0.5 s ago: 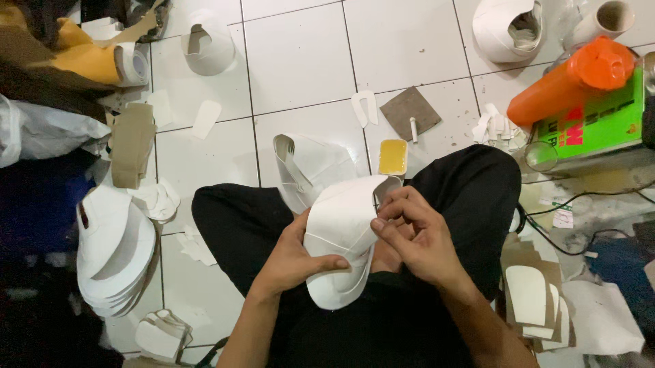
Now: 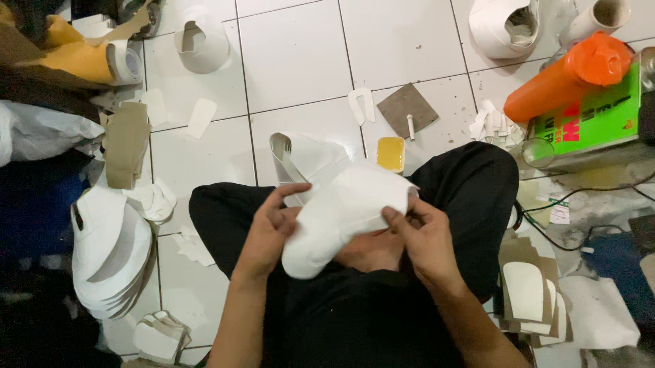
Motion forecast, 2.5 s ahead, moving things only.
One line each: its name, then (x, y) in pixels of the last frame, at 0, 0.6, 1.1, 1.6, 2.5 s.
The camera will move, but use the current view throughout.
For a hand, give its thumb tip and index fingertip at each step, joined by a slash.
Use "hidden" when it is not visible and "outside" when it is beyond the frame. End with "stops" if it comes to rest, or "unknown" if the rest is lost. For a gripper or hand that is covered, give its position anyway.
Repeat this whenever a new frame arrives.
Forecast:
white shoe upper: (346, 213) (315, 229) (357, 234) (358, 237) (422, 132)
left hand: (303, 233)/(310, 192) (313, 238)/(318, 221) (356, 254)/(345, 221) (355, 232)/(356, 221) (328, 192)/(356, 189)
right hand: (381, 210)/(388, 220) (385, 309)/(378, 315) (359, 252)/(366, 240) (368, 232)/(370, 226) (448, 100)/(448, 103)

